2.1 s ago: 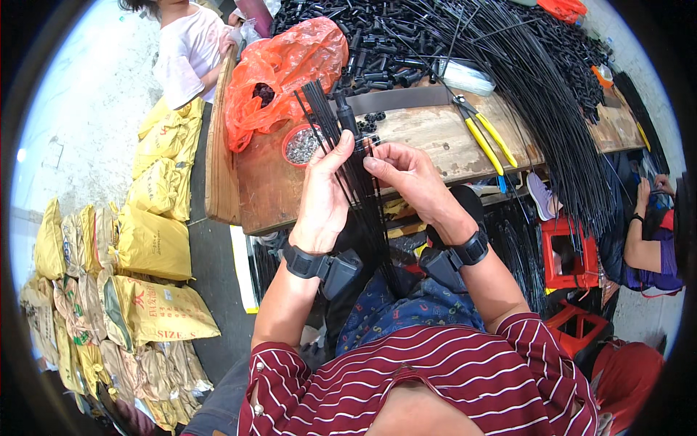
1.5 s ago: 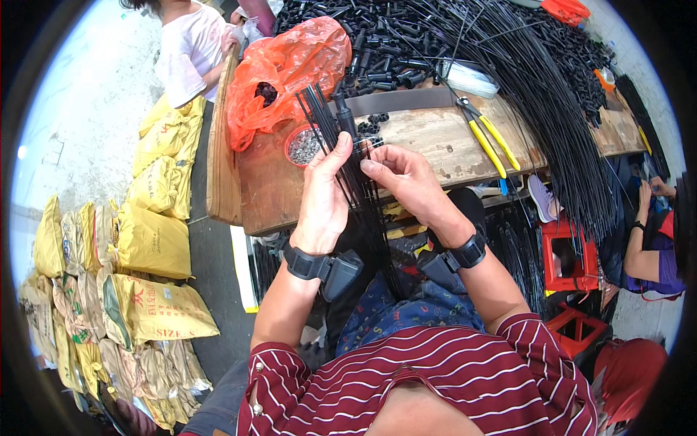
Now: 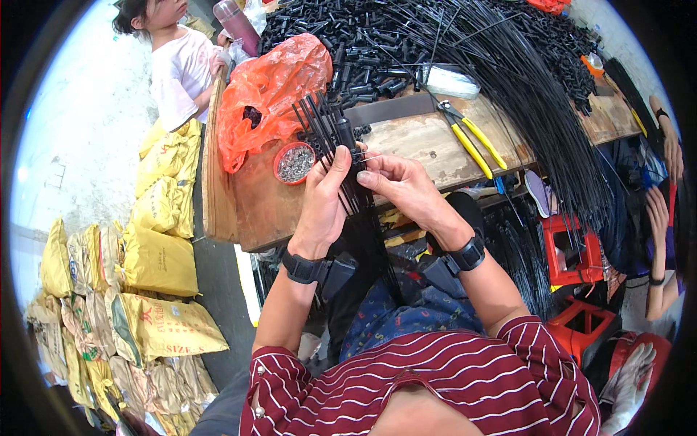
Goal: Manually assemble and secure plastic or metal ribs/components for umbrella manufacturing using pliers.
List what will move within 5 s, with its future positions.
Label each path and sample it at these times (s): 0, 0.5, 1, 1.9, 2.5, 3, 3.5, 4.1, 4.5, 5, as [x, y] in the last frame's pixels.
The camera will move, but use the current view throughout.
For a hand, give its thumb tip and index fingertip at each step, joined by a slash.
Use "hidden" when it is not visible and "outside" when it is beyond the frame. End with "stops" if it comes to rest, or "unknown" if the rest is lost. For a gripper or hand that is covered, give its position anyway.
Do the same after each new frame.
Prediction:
black umbrella rib bundle: [358, 198] [370, 187] [369, 184] [369, 188] [378, 188] [372, 188] [373, 196] [376, 201] stops
left hand: [340, 147]/[363, 146] [362, 134]/[380, 138] [361, 133]/[383, 136] [361, 136]/[374, 143] [368, 138]/[384, 142] [363, 139]/[377, 141] [365, 145]/[379, 148] [367, 143]/[376, 147] [372, 144]/[382, 147] [371, 147]/[382, 148]
right hand: [359, 177]/[367, 179] [371, 165]/[378, 170] [382, 167]/[373, 167] [384, 152]/[391, 152] [402, 154]/[403, 155] [465, 136]/[469, 132] [477, 123]/[480, 120] [462, 142]/[472, 127] [473, 127]/[479, 127] [486, 125]/[485, 123]

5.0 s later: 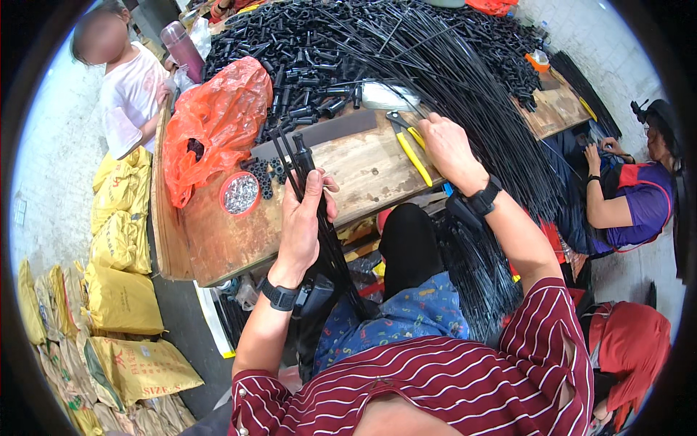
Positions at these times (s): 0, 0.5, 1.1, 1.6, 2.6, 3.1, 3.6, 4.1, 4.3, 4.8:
black umbrella rib bundle: [326, 223] [323, 230] [323, 232] [316, 241] [304, 251] [312, 249] stops
yellow-handled pliers: [412, 143] [409, 139] [374, 213] [372, 231] [363, 226] [367, 215] [379, 241] [372, 245] [379, 237] [377, 232]
left hand: [312, 173]/[323, 171] [306, 171]/[319, 174] [311, 173]/[326, 178] [299, 184]/[321, 186] [283, 198]/[307, 200] [292, 195]/[314, 199] [301, 203]/[328, 208] [298, 202]/[324, 208] [299, 203]/[327, 210] [303, 206]/[325, 207]
right hand: [428, 135]/[426, 133] [405, 147]/[410, 141] [371, 222]/[360, 189] [371, 260]/[356, 230] [382, 224]/[375, 233] [393, 228]/[377, 190] [383, 228]/[367, 247] [376, 243]/[386, 269] [378, 241]/[392, 258] [383, 252]/[378, 238]

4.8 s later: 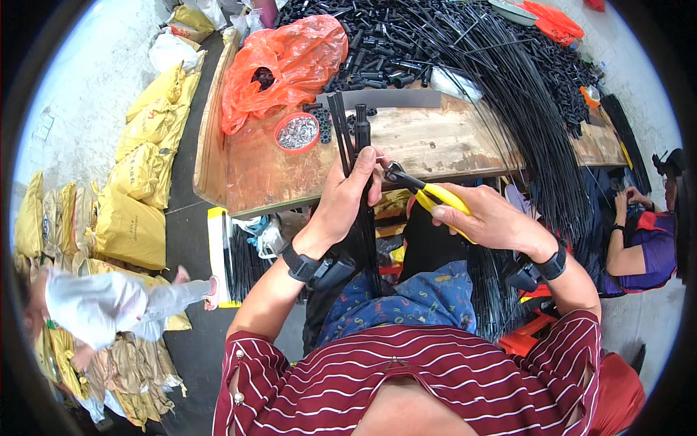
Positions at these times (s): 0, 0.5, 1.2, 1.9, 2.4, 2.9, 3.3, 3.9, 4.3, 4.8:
black umbrella rib bundle: [365, 202] [368, 200] [362, 198] [350, 200] [351, 199] [351, 199] [347, 199] [350, 199] [355, 199] [356, 199]
yellow-handled pliers: [430, 195] [433, 182] [426, 198] [421, 192] [413, 180] [406, 187] [412, 184] [408, 180] [412, 200] [416, 203]
left hand: [369, 150]/[385, 160] [380, 151]/[387, 166] [371, 150]/[386, 164] [345, 141]/[367, 158] [347, 134]/[364, 156] [343, 133]/[359, 151] [335, 132]/[361, 152] [340, 132]/[362, 151] [349, 134]/[374, 159] [356, 136]/[378, 164]
right hand: [434, 214]/[428, 203] [442, 202]/[426, 167] [433, 233]/[415, 210] [445, 198]/[421, 196] [439, 209]/[438, 160] [424, 227]/[420, 178] [442, 188]/[426, 181] [433, 204]/[429, 162] [434, 200]/[404, 230] [441, 197]/[405, 226]

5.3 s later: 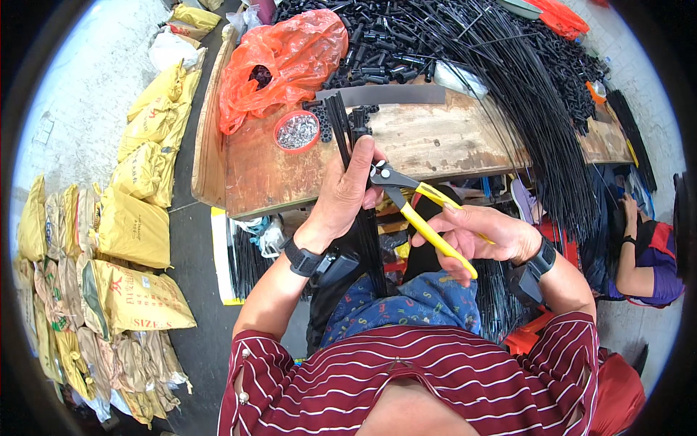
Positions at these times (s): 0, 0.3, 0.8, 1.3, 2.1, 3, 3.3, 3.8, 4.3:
black umbrella rib bundle: [362, 202] [360, 201] [319, 210] [305, 211] [307, 212] [316, 210] [332, 205] [339, 205] [333, 206]
yellow-handled pliers: [425, 207] [421, 206] [389, 129] [302, 119] [299, 122] [341, 131] [358, 136] [370, 140] [366, 145]
left hand: [365, 139]/[383, 166] [360, 136]/[381, 163] [294, 147]/[316, 167] [277, 158]/[301, 176] [281, 158]/[304, 178] [287, 150]/[315, 160] [307, 144]/[334, 151] [315, 140]/[339, 151] [318, 140]/[346, 155]
right hand: [446, 206]/[413, 244] [440, 210]/[409, 244] [382, 166]/[387, 155] [314, 129]/[315, 115] [311, 134]/[310, 119] [320, 151]/[325, 145] [332, 154]/[337, 149] [343, 157]/[348, 149] [344, 163]/[353, 145]

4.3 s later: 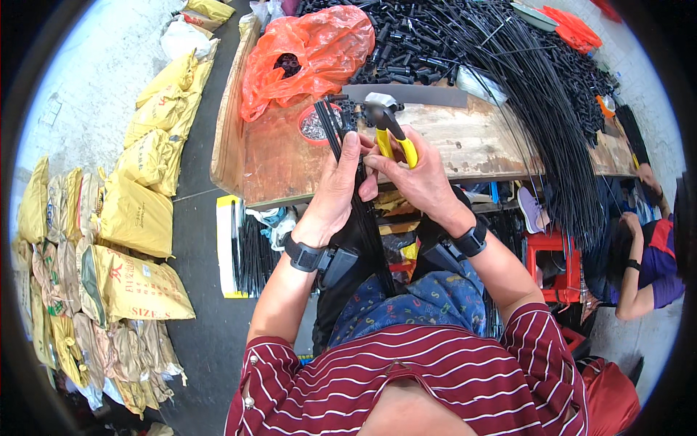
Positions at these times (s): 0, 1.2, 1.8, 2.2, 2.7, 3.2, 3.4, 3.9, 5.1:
black umbrella rib bundle: [358, 199] [363, 203] [362, 201] [376, 192] [234, 209] [238, 236] [232, 235] [208, 262] [210, 256]
yellow-handled pliers: [394, 142] [423, 179] [428, 176] [474, 142] [487, 142] stops
left hand: [349, 132]/[373, 150] [350, 134]/[374, 155] [355, 133]/[380, 159] [404, 204]/[403, 200] [252, 175]/[265, 192] [206, 194]/[227, 206] [203, 192]/[228, 205] [140, 224]/[167, 222] [157, 205]/[184, 210]
right hand: [371, 157]/[380, 141] [413, 186]/[423, 195] [424, 190]/[442, 194] [465, 151]/[477, 143] [439, 163]/[447, 137] [375, 177]/[371, 142] [364, 170]/[359, 140] [366, 163]/[364, 145] [397, 234]/[386, 208]

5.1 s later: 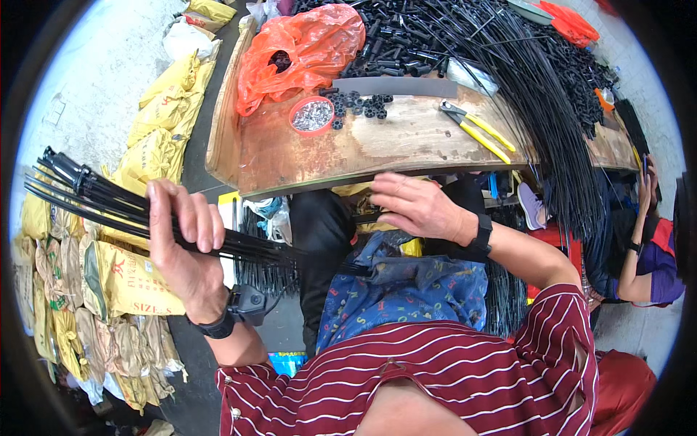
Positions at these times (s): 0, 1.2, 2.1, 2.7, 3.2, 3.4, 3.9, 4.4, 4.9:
black umbrella rib bundle: [196, 234] [223, 194] [264, 244] [416, 215] [448, 176] [389, 175] [383, 175] [399, 176] [403, 175]
left hand: [151, 187]/[174, 191] [140, 125]/[147, 136] [179, 163]/[186, 177] [284, 163]/[318, 183] [372, 136]/[384, 138] [332, 60]/[367, 81] [362, 70]/[379, 75] [399, 94]/[405, 81] [399, 92]/[400, 80]
right hand: [386, 223]/[375, 196] [397, 223]/[384, 240] [421, 205]/[424, 201] [486, 212]/[456, 203] [445, 147]/[448, 155] [370, 202]/[382, 203] [381, 146]/[392, 146] [415, 81]/[393, 95] [429, 83]/[413, 94]

